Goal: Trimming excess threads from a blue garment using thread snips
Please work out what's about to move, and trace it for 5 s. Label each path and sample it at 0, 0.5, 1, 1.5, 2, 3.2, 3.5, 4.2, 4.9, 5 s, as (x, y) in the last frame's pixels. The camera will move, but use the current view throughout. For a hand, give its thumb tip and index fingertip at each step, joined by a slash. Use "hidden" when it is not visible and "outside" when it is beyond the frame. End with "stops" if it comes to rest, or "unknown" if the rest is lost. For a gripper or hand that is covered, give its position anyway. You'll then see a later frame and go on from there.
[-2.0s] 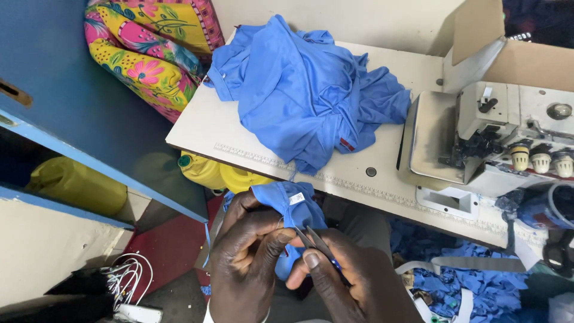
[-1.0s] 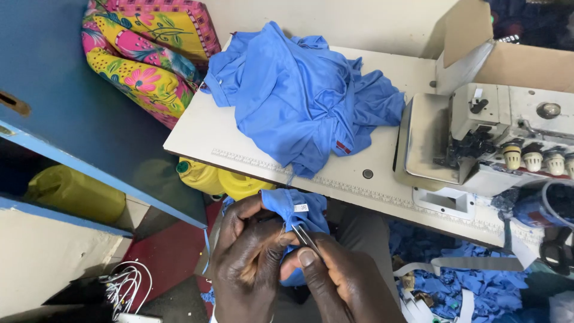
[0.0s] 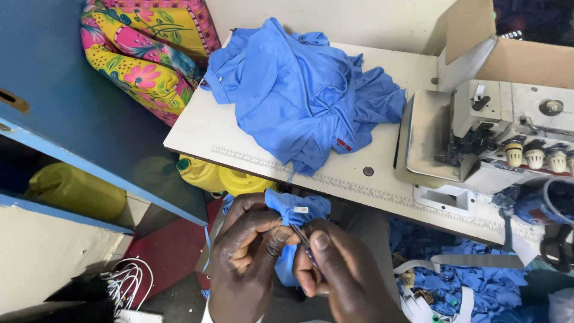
blue garment with white size tag: (296, 217) (291, 235) (290, 236) (293, 219) (294, 216) (289, 222) (287, 228) (289, 240) (289, 236) (289, 246)
blue-handled thread snips: (307, 246) (318, 244) (306, 224) (295, 235) (295, 232) (304, 236) (304, 234) (297, 233) (313, 229) (315, 222)
left hand: (288, 225)/(295, 233) (276, 226)/(286, 226) (274, 207)/(280, 217) (272, 208)/(278, 214) (275, 209)/(281, 215) (276, 213)/(281, 216) (276, 214)/(282, 219) (282, 214)/(288, 219) (275, 214)/(281, 221) (273, 214)/(281, 219)
right hand: (317, 233)/(304, 277) (318, 216)/(296, 257) (317, 219)/(286, 234) (302, 246)/(281, 227) (302, 238)/(285, 229) (294, 241)/(295, 227) (295, 239)/(294, 227) (300, 240)/(293, 241) (286, 238)/(302, 241) (293, 229)/(299, 220)

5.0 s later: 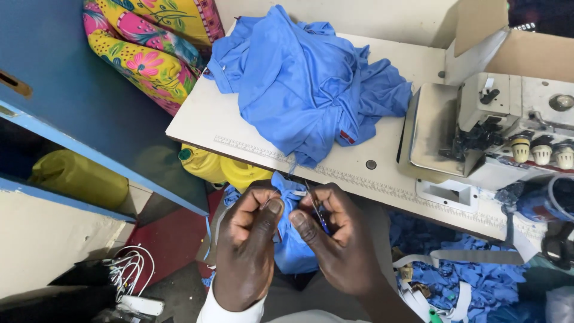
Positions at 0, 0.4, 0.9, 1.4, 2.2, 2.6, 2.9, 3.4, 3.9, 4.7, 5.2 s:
blue garment with white size tag: (291, 233) (293, 232) (302, 238) (293, 234) (296, 232) (294, 228) (298, 219) (298, 196) (295, 190) stops
blue-handled thread snips: (317, 210) (317, 212) (322, 204) (312, 210) (312, 203) (318, 213) (321, 188) (295, 211) (293, 206) stops
left hand: (276, 201)/(283, 207) (283, 201)/(289, 210) (299, 213)/(293, 207) (278, 203)/(278, 198) (288, 204)/(287, 200) (284, 202)/(286, 204) (286, 194)/(286, 191) (281, 187)/(283, 184) (283, 188)/(286, 188) stops
right hand: (295, 216)/(301, 208) (302, 211)/(300, 216) (306, 205)/(302, 206) (294, 214)/(295, 210) (298, 206)/(293, 206) (296, 207)/(296, 212) (305, 199)/(303, 202) (301, 218)/(287, 209) (296, 213)/(277, 202) (299, 216)/(275, 210) (299, 215)/(277, 215)

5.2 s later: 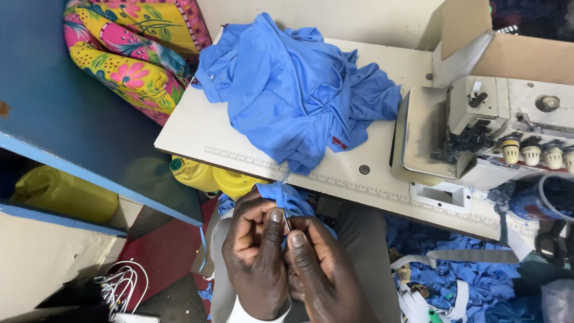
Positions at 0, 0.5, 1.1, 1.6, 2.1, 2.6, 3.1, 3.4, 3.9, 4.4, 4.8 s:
blue garment with white size tag: (292, 205) (290, 203) (289, 203) (294, 205) (295, 207) (291, 206) (290, 203) (293, 202) (288, 217) (292, 244) (287, 249)
blue-handled thread snips: (290, 225) (287, 221) (286, 225) (287, 228) (284, 237) (282, 230) (283, 227) (286, 223) (317, 226) (310, 214) (300, 216)
left hand: (275, 212)/(279, 209) (277, 214)/(281, 213) (274, 217)/(276, 214) (276, 216)/(284, 222) (275, 210)/(280, 207) (270, 210)/(274, 207) (272, 208)/(278, 211) (275, 210)/(283, 212) (269, 205)/(271, 202) (279, 208)/(283, 213) (271, 210)/(278, 214)
right hand: (294, 235)/(272, 235) (290, 232)/(269, 228) (290, 236)/(268, 225) (288, 240)/(273, 224) (286, 244)/(273, 244) (286, 238)/(267, 228) (287, 234)/(269, 226) (290, 234)/(274, 220) (294, 229)/(298, 218) (294, 211)/(294, 214) (287, 216)/(289, 222)

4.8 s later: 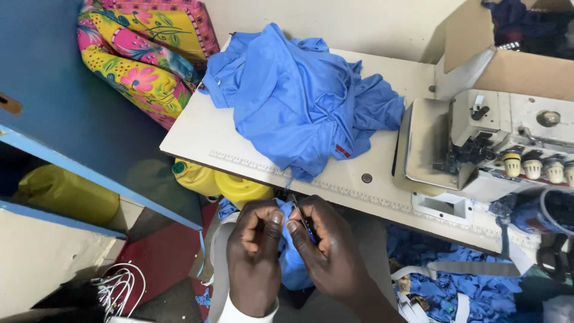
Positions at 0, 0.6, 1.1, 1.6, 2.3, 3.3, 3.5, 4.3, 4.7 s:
blue garment with white size tag: (291, 253) (300, 250) (297, 244) (297, 242) (288, 217) (290, 210) (293, 210) (293, 234) (297, 240)
blue-handled thread snips: (305, 221) (313, 206) (312, 204) (318, 199) (306, 241) (298, 223) (297, 224) (324, 215) (318, 215)
left hand: (277, 214)/(283, 219) (278, 207)/(282, 217) (284, 213)/(289, 209) (280, 213)/(276, 215) (276, 211)/(281, 208) (286, 212)/(292, 217) (290, 214)/(294, 218) (277, 214)/(274, 215) (286, 213)/(288, 214)
right hand: (292, 221)/(294, 226) (296, 213)/(295, 215) (297, 205)/(297, 209) (297, 201)/(296, 204) (311, 223)/(280, 237) (305, 226)/(285, 241) (300, 228)/(281, 229) (300, 213)/(297, 209) (304, 214)/(299, 213)

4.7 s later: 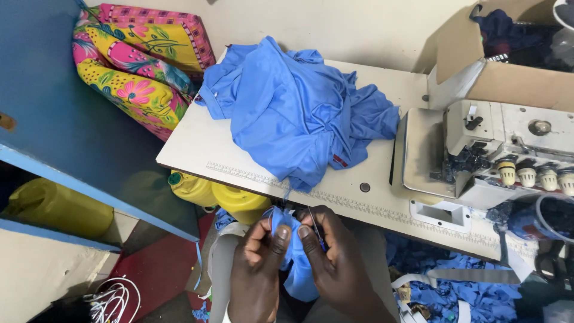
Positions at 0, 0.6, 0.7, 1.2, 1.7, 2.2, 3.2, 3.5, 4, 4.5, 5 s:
blue garment with white size tag: (297, 256) (298, 259) (301, 257) (288, 234) (286, 234) (292, 231) (299, 247) (298, 248) (303, 255) (307, 253) (304, 259)
blue-handled thread snips: (317, 230) (317, 229) (317, 223) (307, 251) (303, 249) (315, 257) (325, 224) (317, 229) (321, 222) (327, 224) (320, 220)
left hand: (285, 228)/(288, 228) (285, 234)/(281, 238) (284, 233)/(280, 234) (278, 223)/(283, 223) (279, 224)/(282, 226) (292, 231)/(295, 233) (281, 225)/(281, 225) (291, 227)/(296, 228) (289, 222)/(292, 242) (298, 220)/(301, 223) (293, 218)/(296, 228)
right hand: (304, 229)/(299, 228) (304, 229)/(306, 232) (304, 225)/(304, 226) (317, 232)/(289, 257) (308, 232)/(281, 259) (311, 230)/(300, 262) (312, 227)/(305, 226) (306, 234)/(305, 241) (309, 227)/(311, 236) (310, 226)/(308, 226) (309, 228)/(312, 235)

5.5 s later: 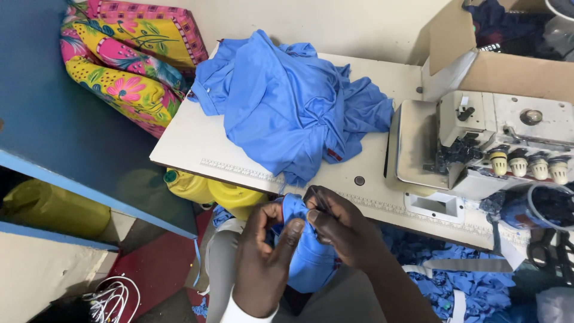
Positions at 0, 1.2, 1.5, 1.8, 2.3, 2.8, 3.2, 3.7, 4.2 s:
blue garment with white size tag: (307, 247) (285, 228) (284, 227) (287, 226) (287, 230) (294, 230) (293, 230) (278, 229) (278, 231)
blue-handled thread snips: (321, 202) (307, 248) (305, 251) (307, 251) (304, 255) (295, 250) (291, 247) (297, 260) (295, 264)
left hand: (297, 220)/(288, 217) (280, 218)/(285, 238) (279, 222)/(285, 234) (282, 225)/(282, 248) (282, 226)/(285, 252) (279, 232)/(287, 234) (277, 232)/(282, 238) (260, 231)/(268, 227) (260, 233)/(266, 228)
right hand: (309, 213)/(317, 221) (312, 233)/(283, 257) (308, 233)/(282, 259) (309, 236)/(286, 262) (304, 234)/(282, 262) (300, 252)/(281, 262) (294, 252)/(280, 262) (300, 241)/(262, 260) (298, 247)/(259, 266)

